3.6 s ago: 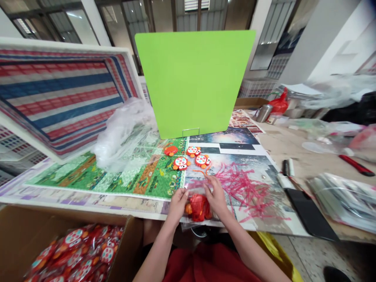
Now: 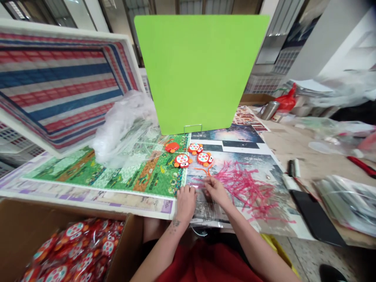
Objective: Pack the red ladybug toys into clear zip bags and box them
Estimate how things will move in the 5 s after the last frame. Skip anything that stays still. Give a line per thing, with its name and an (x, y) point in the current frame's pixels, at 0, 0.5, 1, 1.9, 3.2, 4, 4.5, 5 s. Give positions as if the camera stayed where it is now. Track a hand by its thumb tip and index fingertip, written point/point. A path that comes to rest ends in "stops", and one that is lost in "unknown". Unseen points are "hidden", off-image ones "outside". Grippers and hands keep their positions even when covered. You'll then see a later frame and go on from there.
red ladybug toy: (182, 161) (180, 163) (203, 161) (197, 182) (199, 206) (200, 210) (200, 204) (198, 205)
left hand: (197, 194)/(194, 192) (197, 194)/(198, 193) (198, 194)/(194, 179) (199, 194)/(198, 192) (190, 190)/(190, 191) (191, 192)/(197, 189) (186, 192)/(190, 190) (188, 192)/(189, 192)
right hand: (204, 183)/(203, 181) (177, 173)/(178, 160) (202, 165)/(203, 158) (196, 179)/(194, 174) (208, 183)/(206, 174) (195, 189)/(185, 181) (224, 160)/(219, 159) (230, 154)/(226, 147)

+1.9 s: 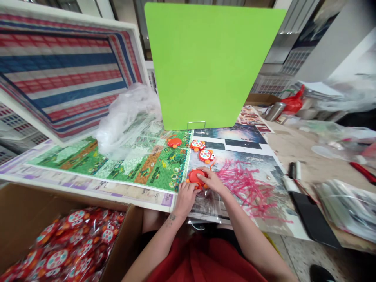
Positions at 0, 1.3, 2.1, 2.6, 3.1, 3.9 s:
red ladybug toy: (198, 178) (199, 201) (200, 204) (200, 199) (198, 200) (201, 199)
clear plastic bag: (204, 203) (199, 196) (199, 202) (199, 197) (198, 197) (201, 199)
left hand: (199, 190)/(198, 188) (190, 185)/(190, 187) (192, 187)/(198, 184) (187, 187)/(190, 185) (189, 187)/(189, 188) (184, 188)/(185, 190)
right hand: (197, 175)/(195, 170) (209, 179)/(207, 170) (196, 184)/(187, 176) (225, 158)/(221, 157) (232, 153)/(228, 145) (212, 185)/(210, 187)

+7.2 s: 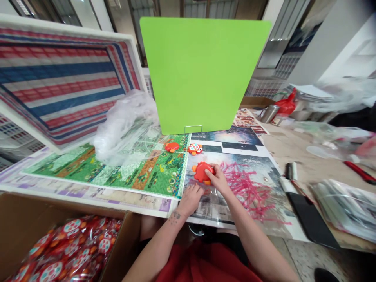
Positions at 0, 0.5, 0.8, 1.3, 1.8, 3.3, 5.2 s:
red ladybug toy: (203, 172) (201, 188) (201, 190) (199, 207) (199, 206) (191, 205) (15, 271)
clear plastic bag: (207, 204) (203, 203) (201, 206) (200, 203) (199, 202) (191, 203) (14, 269)
left hand: (201, 193)/(202, 193) (199, 188)/(200, 189) (199, 193)/(198, 193) (195, 189)/(192, 187) (194, 190)/(192, 191) (183, 192)/(181, 189) (133, 201)/(136, 191)
right hand: (206, 170)/(207, 166) (209, 178)/(208, 178) (212, 188)/(208, 181) (211, 186)/(208, 177) (211, 184)/(209, 175) (219, 162)/(222, 156) (180, 154)/(180, 147)

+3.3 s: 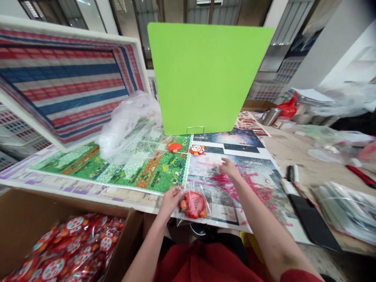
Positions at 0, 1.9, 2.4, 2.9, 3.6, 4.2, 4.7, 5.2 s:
red ladybug toy: (193, 204) (26, 259) hidden hidden hidden hidden hidden hidden
red ladybug toy: (175, 147) (175, 147) (175, 148) (221, 181) (213, 185) (204, 201) (202, 217) (203, 211)
clear plastic bag: (193, 203) (26, 258) hidden hidden hidden hidden hidden hidden
left hand: (185, 191)/(183, 189) (137, 199)/(140, 189) (201, 209)/(201, 193) (202, 199)/(201, 194) (202, 199)/(205, 196) (200, 194)/(201, 195) (199, 195)/(200, 196) (196, 192)/(194, 191)
right hand: (221, 163)/(224, 158) (182, 155)/(182, 148) (174, 152)/(177, 145) (223, 181)/(222, 177) (213, 183)/(214, 178) (212, 186)/(211, 186) (212, 191)/(209, 183) (217, 186)/(215, 179)

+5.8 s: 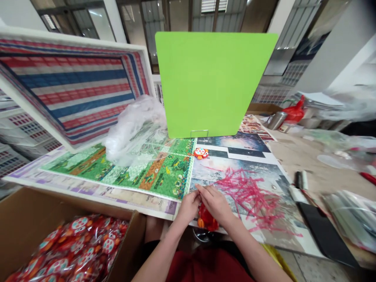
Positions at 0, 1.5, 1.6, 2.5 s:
left hand: (201, 196)/(205, 196) (195, 197)/(195, 198) (196, 196)/(196, 198) (195, 200)/(195, 203)
right hand: (203, 194)/(194, 186) (243, 196)/(242, 187) unknown

